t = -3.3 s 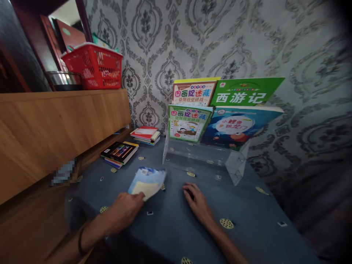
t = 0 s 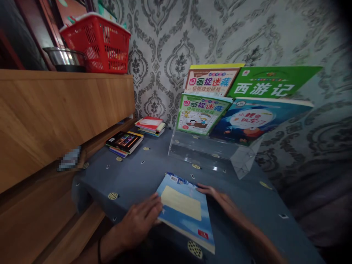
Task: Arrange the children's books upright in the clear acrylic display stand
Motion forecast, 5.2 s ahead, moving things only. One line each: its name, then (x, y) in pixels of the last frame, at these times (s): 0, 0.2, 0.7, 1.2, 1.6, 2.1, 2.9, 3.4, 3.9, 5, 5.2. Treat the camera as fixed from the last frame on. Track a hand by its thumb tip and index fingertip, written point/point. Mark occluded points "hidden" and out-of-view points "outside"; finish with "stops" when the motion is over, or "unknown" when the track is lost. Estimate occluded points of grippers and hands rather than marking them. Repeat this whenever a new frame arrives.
light blue Andersen fairy tale book: (183, 205) (180, 190) (174, 200) (177, 197) (173, 199) (174, 199) (175, 195) (169, 196) (168, 198) stops
left hand: (158, 220)/(165, 206) (151, 196)/(158, 188) (146, 187)/(144, 190) (153, 178)/(160, 173) (153, 178)/(159, 173) (180, 203)/(184, 194) (153, 189)/(156, 174) (158, 190)/(159, 173) (158, 190)/(158, 174) (158, 185)/(159, 174) (158, 179)/(157, 172)
right hand: (207, 189)/(195, 189) (217, 196)/(205, 183) (197, 182)/(193, 182) (153, 189)/(155, 175) (176, 195)/(181, 181) (188, 197)/(191, 184) (193, 204)/(195, 195) (159, 188)/(156, 177) (173, 175)/(173, 166) (164, 227)/(158, 211) (174, 210)/(175, 193)

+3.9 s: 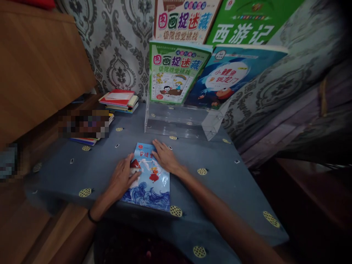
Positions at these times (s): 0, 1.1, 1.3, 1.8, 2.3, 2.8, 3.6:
light blue Andersen fairy tale book: (150, 175) (148, 173) (148, 175) (149, 170) (156, 163) (162, 145) (162, 147)
left hand: (138, 171)/(135, 155) (137, 166)/(137, 154) (136, 160)/(135, 153) (141, 154)/(141, 152) (146, 134)/(147, 138) (146, 132)/(150, 133) (147, 134)/(147, 140)
right hand: (152, 152)/(151, 142) (147, 205)/(139, 192) (156, 185)/(156, 168) (157, 176)/(158, 161) (172, 147)/(166, 142) (175, 145)/(177, 136) (184, 139)/(178, 145)

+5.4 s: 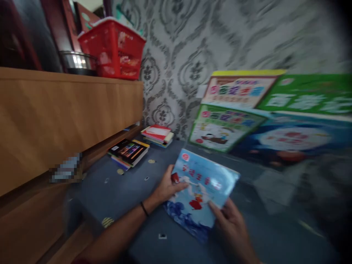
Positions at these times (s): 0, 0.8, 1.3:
right hand: (207, 200)/(207, 189) (219, 204)/(209, 188) (220, 204)/(207, 191)

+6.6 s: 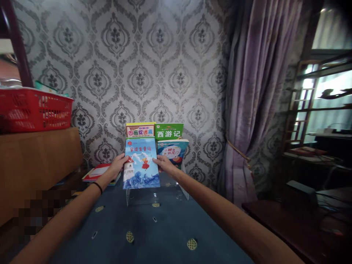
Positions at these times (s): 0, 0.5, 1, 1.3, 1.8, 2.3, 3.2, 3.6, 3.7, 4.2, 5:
light blue Andersen fairy tale book: (141, 163) (140, 149) (140, 146) (140, 144) (141, 146) (142, 152) stops
left hand: (132, 157)/(130, 158) (132, 145)/(131, 145) (131, 144)/(131, 142) (131, 142)/(131, 141) (130, 144)/(132, 142) (132, 151)/(133, 149) (129, 154)/(129, 155) stops
right hand: (150, 159)/(151, 162) (150, 150)/(150, 150) (150, 148)/(150, 148) (150, 146)/(150, 146) (151, 147)/(151, 147) (154, 152)/(152, 149) (152, 156)/(154, 149) unknown

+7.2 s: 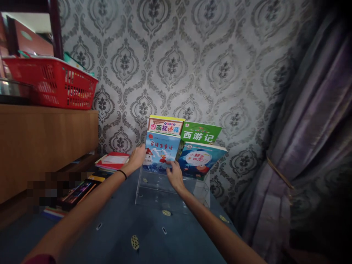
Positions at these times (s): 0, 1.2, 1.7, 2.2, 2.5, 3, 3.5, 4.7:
left hand: (146, 150)/(146, 151) (143, 151)/(144, 153) (139, 165)/(142, 161) (145, 156)/(143, 153) (146, 156)/(143, 153) (146, 156)/(144, 154) (132, 171)/(132, 168) (114, 167)/(117, 168)
right hand: (168, 169)/(164, 163) (169, 169)/(168, 162) (168, 169)/(169, 163) (167, 170)/(168, 161) (166, 170)/(168, 161) (156, 172)/(155, 162) (155, 174)/(153, 164) (151, 232)/(146, 223)

